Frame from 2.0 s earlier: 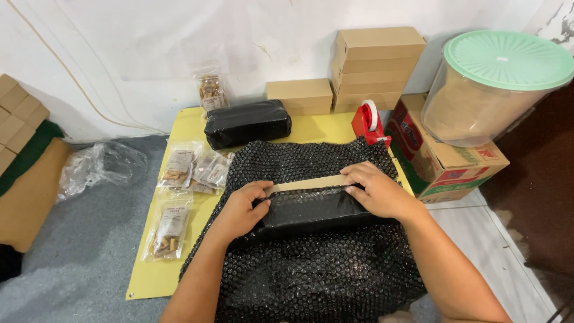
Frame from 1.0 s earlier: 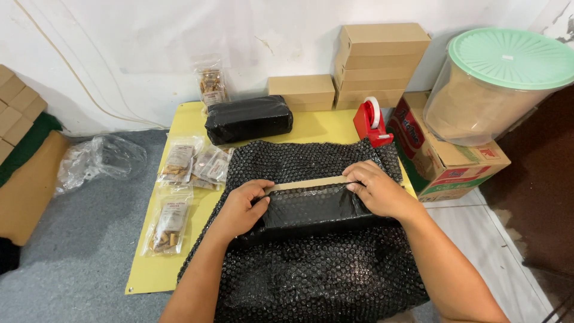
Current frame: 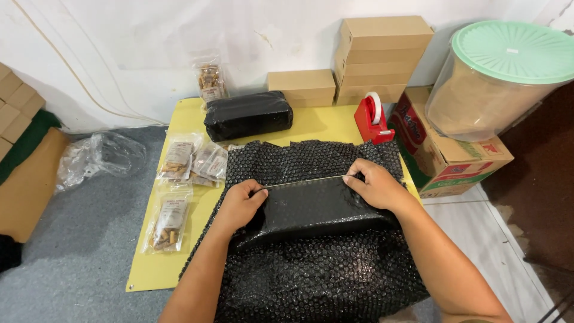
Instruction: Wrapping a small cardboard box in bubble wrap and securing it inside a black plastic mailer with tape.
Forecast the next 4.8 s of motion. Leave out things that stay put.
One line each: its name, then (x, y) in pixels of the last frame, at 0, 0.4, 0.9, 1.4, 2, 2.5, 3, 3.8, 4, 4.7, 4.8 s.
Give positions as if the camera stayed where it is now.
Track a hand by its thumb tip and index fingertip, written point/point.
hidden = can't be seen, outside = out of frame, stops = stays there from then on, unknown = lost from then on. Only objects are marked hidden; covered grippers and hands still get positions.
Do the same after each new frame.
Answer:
black bubble wrap sheet: (310, 207) (309, 207) (321, 202) (325, 199) (323, 198) (321, 195) (312, 202) (306, 205) (301, 201) (313, 206) (317, 207)
left hand: (263, 194)/(262, 200) (261, 194)/(258, 192) (317, 212)/(307, 184) (318, 216)/(309, 183) (317, 215)/(308, 183) (317, 214)/(308, 182) (323, 218)/(302, 192) (282, 192)/(286, 180) (268, 190)/(265, 191) (315, 224)/(307, 191) (320, 230)/(310, 191)
right hand: (348, 180)/(351, 179) (348, 183)/(347, 177) (347, 179)/(338, 177) (320, 151)/(317, 142) (312, 161)/(306, 142) (314, 158)/(308, 155) (317, 193)/(317, 193) (329, 196)/(310, 198) (330, 195)/(310, 197) (324, 198)/(319, 203) (322, 198)/(321, 201)

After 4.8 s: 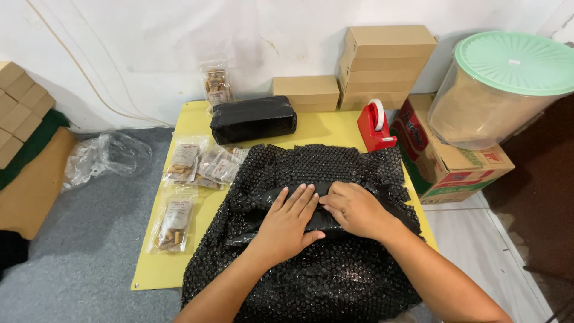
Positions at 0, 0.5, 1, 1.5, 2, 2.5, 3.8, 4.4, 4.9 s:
black bubble wrap sheet: (321, 213) (330, 208) (328, 208) (326, 209) (325, 210) (314, 215) (304, 217) (324, 210) (323, 209)
left hand: (324, 236)/(315, 196) (321, 236)/(318, 200) (320, 237)/(314, 203) (319, 237)/(313, 206) (318, 236)/(313, 208) (309, 242)/(295, 210) (223, 208)/(228, 205) (316, 233)/(315, 210) (320, 240)/(306, 208)
right hand: (327, 204)/(326, 207) (371, 187)/(360, 185) (391, 197)/(389, 200) (397, 205)/(394, 209) (336, 231)/(333, 192) (330, 241)/(326, 201) (333, 241)/(326, 200) (334, 237)/(331, 205) (342, 235)/(344, 216)

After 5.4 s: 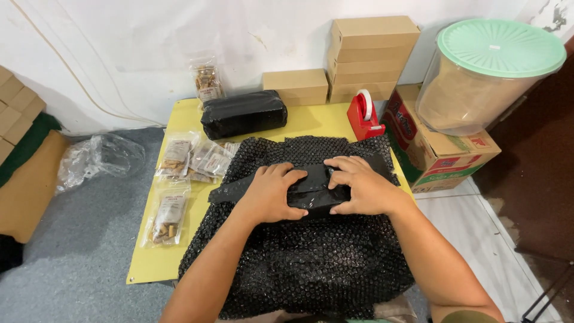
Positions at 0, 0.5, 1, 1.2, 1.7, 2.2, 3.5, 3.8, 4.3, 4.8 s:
black bubble wrap sheet: (309, 188) (304, 167) stops
left hand: (305, 216)/(304, 174) (295, 193)/(293, 158) (299, 189)/(292, 156) (294, 170)/(294, 158) (293, 156)/(290, 155) (295, 147)/(292, 151) (294, 190)/(285, 170) (291, 188)/(285, 171) stops
right hand: (333, 215)/(332, 187) (318, 189)/(321, 168) (317, 189)/(320, 170) (316, 187)/(321, 168) (314, 182)/(306, 165) (314, 186)/(309, 170) (316, 185)/(321, 166) (317, 183)/(326, 167) (358, 123)/(358, 121) (379, 112)/(377, 121)

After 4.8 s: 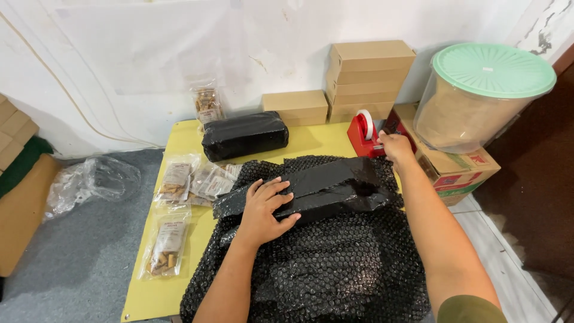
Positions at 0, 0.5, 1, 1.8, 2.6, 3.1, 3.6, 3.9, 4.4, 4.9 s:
black bubble wrap sheet: (312, 190) (312, 191) (314, 191) (312, 192) (310, 197) (293, 197) (287, 202) (289, 201) (292, 203) (294, 205)
left hand: (298, 214)/(293, 198) (297, 214)/(292, 197) (298, 215)/(293, 198) (300, 214)/(294, 198) (299, 217)/(295, 200) (271, 208)/(276, 202) (257, 213)/(268, 202) (257, 208)/(264, 206) (258, 216)/(262, 218) (262, 219)/(266, 209)
right hand: (381, 133)/(379, 141) (375, 140)/(382, 142) (383, 144)/(387, 150) (384, 160)/(387, 162) (337, 171)/(345, 152) (304, 200)/(306, 163) (304, 198)/(308, 162) (306, 195)/(308, 162) stops

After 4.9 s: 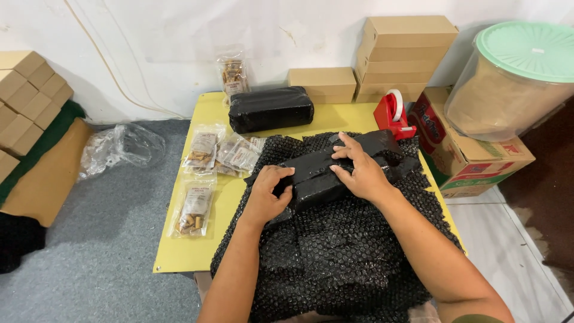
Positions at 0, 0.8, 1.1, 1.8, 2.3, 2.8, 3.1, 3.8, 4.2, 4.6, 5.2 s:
piece of clear tape: hidden (326, 145) (324, 151) (300, 169) (297, 176) (298, 180) stops
left hand: (289, 186)/(294, 176) (287, 181)/(293, 184) (287, 182)/(291, 185) stops
right hand: (336, 168)/(342, 134) (333, 160)/(327, 137) (326, 153)/(324, 141) (306, 174)/(316, 155) (305, 182)/(313, 164) (306, 184)/(312, 165) (304, 185)/(309, 165) (317, 183)/(322, 172) (329, 189)/(332, 181) (325, 211)/(325, 202) (300, 202)/(294, 178)

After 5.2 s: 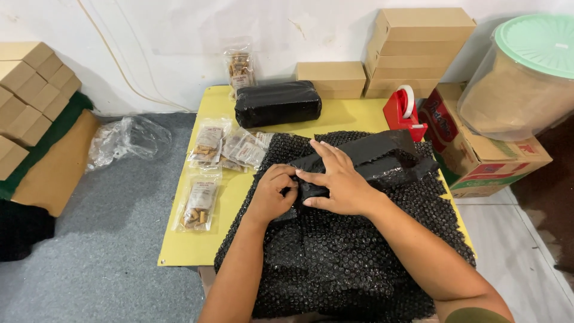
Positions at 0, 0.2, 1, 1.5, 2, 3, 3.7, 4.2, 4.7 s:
black bubble wrap sheet: (334, 170) (334, 170) (334, 168) (337, 170) (341, 169) (343, 162) (349, 164) (354, 168) (345, 166)
left hand: (295, 182)/(295, 187) (295, 182)/(295, 187) (296, 182)/(294, 188) (320, 198)/(307, 177) (319, 192)/(310, 170) (325, 179)/(317, 158) (335, 179)/(325, 152) (334, 182)/(324, 156) (385, 191)/(387, 167)
right hand: (306, 201)/(300, 176) (307, 203)/(301, 177) (322, 221)/(311, 201) (351, 191)/(350, 162) (350, 190)/(356, 168) (368, 165)/(367, 148) (408, 159)/(397, 161) (407, 167)/(397, 170) (407, 168)/(398, 172)

